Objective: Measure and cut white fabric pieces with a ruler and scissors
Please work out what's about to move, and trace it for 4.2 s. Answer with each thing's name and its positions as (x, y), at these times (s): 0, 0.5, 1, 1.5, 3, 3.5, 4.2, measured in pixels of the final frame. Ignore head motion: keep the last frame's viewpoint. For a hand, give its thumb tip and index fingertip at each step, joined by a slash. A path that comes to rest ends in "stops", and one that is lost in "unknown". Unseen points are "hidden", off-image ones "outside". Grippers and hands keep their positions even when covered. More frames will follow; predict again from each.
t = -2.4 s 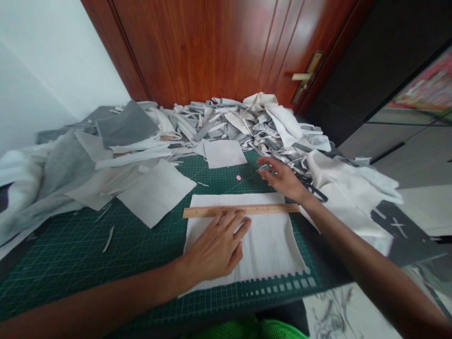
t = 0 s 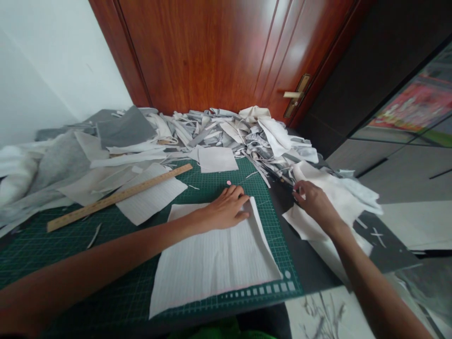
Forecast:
white ribbed fabric sheet: (212, 254) (191, 269) (140, 287) (137, 283) (141, 273) (142, 274) (146, 272)
black tailor's scissors: (284, 181) (284, 179) (282, 185) (286, 185) (238, 187) stops
thin white fabric scrap: hidden hidden hidden hidden (272, 205) (292, 197) hidden
left hand: (246, 213)/(247, 204) (246, 210)/(236, 215) (220, 214)/(214, 217) stops
right hand: (294, 192)/(291, 188) (295, 192)/(292, 185) (291, 193)/(294, 187) (291, 188)/(294, 183) (284, 196)/(283, 199) (316, 184)/(312, 192) (248, 195)/(257, 195)

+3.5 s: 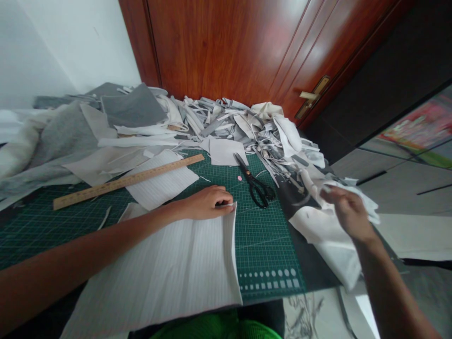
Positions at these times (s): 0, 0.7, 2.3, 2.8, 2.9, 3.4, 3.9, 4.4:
white ribbed fabric sheet: (168, 262) (168, 263) (178, 255) stops
black tailor's scissors: (254, 183) (253, 181) (305, 209) (295, 207) (293, 207) (282, 204) (271, 203) (271, 204)
left hand: (234, 209)/(222, 213) (235, 209)/(223, 213) (244, 203)/(233, 202) (245, 204)/(232, 201) (244, 205)/(232, 201) (246, 205)/(231, 201) (246, 209)/(234, 205) (246, 210)/(234, 206)
right hand: (332, 190)/(325, 196) (257, 193)/(265, 193) (321, 225)/(312, 226) unknown

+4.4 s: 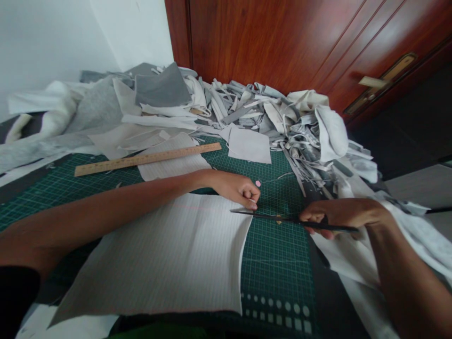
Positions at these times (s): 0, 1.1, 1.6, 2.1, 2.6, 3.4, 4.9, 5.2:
left hand: (258, 216)/(245, 208) (258, 216)/(245, 209) (256, 214)/(246, 210) (257, 215)/(247, 210) (258, 217)/(249, 212) (259, 220)/(250, 215) (258, 214)/(248, 211) (257, 213)/(248, 210)
right hand: (311, 236)/(320, 238) (309, 235)/(320, 236) (312, 236)/(320, 236) (314, 243)/(322, 232) (307, 240)/(321, 229) (308, 242)/(322, 225) unknown

